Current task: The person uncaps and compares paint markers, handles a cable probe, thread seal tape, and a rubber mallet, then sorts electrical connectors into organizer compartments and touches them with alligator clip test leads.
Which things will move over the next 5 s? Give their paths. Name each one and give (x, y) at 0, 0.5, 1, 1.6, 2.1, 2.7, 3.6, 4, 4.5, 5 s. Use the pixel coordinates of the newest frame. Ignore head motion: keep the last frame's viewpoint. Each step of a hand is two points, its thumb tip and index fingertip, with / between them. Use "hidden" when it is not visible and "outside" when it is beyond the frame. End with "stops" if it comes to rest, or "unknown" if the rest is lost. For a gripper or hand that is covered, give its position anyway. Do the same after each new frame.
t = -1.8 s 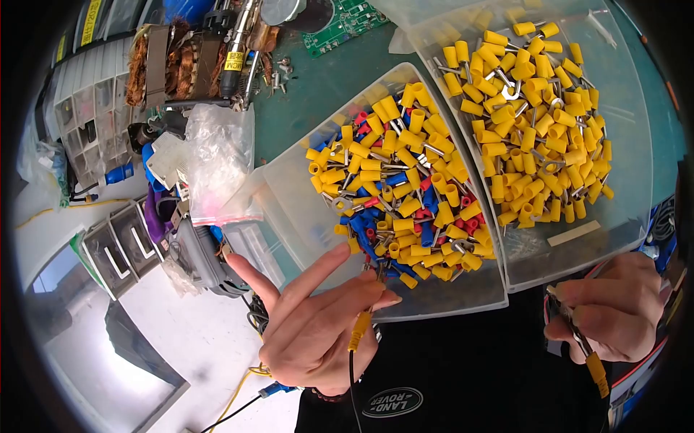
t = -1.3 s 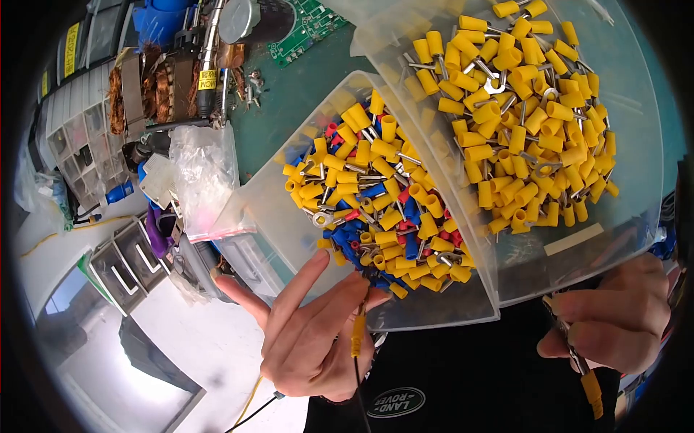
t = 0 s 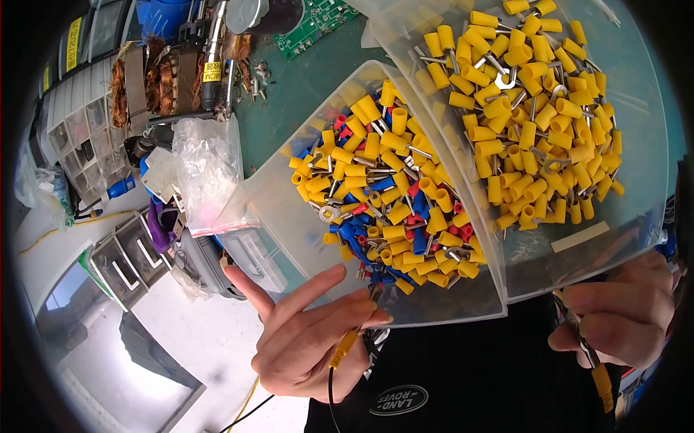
alligator clip test lead with yellow sleeve: (354, 332) (357, 327) (363, 324) (352, 349) (248, 371) (314, 370) (313, 356) (335, 325) (341, 321) (305, 346)
alligator clip test lead with yellow sleeve: (588, 351) (591, 352) (591, 352) (590, 349) (589, 350) (543, 397) (383, 344) (383, 334) (378, 327) hidden
blue crimp connector: hidden hidden (380, 281) (382, 286) (289, 290) (287, 260) stops
yellow crimp connector: hidden hidden hidden hidden hidden hidden hidden (372, 274) (372, 277) (605, 308)
left hand: (357, 330)/(362, 310) (383, 301)/(366, 309) (370, 301)/(370, 297) (386, 314)/(344, 316) (255, 337)/(250, 342) (330, 334)/(301, 345) (337, 343)/(313, 338) (348, 338)/(315, 329) (357, 336)/(314, 331) (327, 336)/(309, 326)
right hand: (548, 347)/(589, 336) (552, 345)/(592, 336) (550, 351)/(592, 340) (548, 350)/(587, 341) (538, 332)/(579, 329) (515, 351)/(540, 386) (396, 321)/(361, 313) (391, 313)/(373, 303) (383, 301)/(369, 298) unknown

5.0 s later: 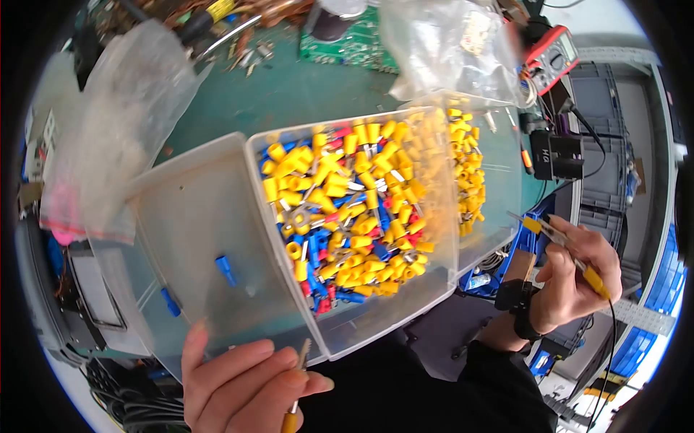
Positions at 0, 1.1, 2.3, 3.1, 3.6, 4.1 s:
alligator clip test lead with yellow sleeve: (295, 403) (307, 425) (404, 425) (293, 369) (303, 364) (316, 378)
alligator clip test lead with yellow sleeve: (577, 262) (499, 323) (474, 351) (490, 361) (453, 345) (404, 347)
left hand: (320, 375)/(295, 369) (306, 380)/(283, 394) (361, 387)/(374, 387) (282, 333)/(277, 332) (298, 338)/(301, 333) (330, 356)/(327, 353)
right hand: (539, 243)/(564, 243) (468, 308)/(494, 296) (451, 346)/(469, 336) (449, 345)/(481, 333) (433, 324)/(456, 317) (415, 308)/(422, 311)

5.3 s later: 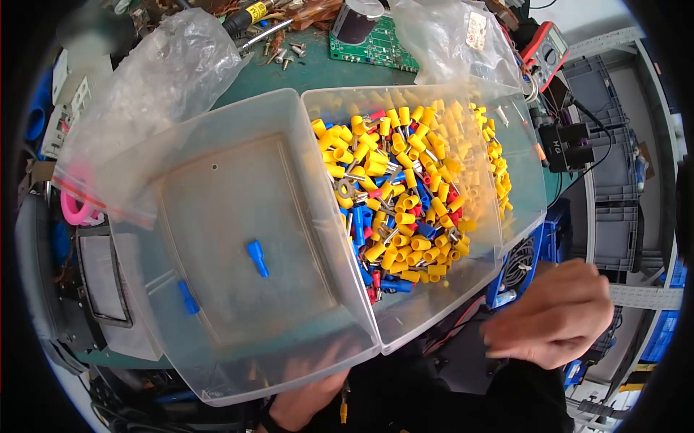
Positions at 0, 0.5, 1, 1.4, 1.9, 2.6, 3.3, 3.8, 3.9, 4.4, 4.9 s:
yellow crimp connector: (437, 271) (438, 267) (567, 178) hidden hidden hidden hidden hidden hidden hidden hidden
yellow crimp connector: hidden hidden hidden hidden hidden hidden (528, 195) (519, 156) hidden hidden hidden
yellow crimp connector: hidden hidden hidden hidden hidden hidden hidden hidden hidden (389, 180) (521, 143)
left hand: (342, 363)/(356, 348) (327, 351)/(318, 328) (332, 353)/(322, 330) (330, 351)/(317, 328) (331, 350)/(318, 328) (330, 349)/(318, 327) (322, 349)/(320, 333) (321, 350)/(318, 329) (320, 349)/(318, 330) (322, 350)/(319, 336) (330, 352)/(319, 341)
right hand: (502, 346)/(501, 337) (458, 277)/(458, 250) (568, 190)/(564, 172) (461, 288)/(470, 247) (443, 258)/(454, 232) (484, 281)/(498, 240) (512, 216)/(526, 190) (535, 167)/(548, 137) (526, 175)/(537, 134) (420, 198)/(422, 175) (553, 151)/(561, 142)

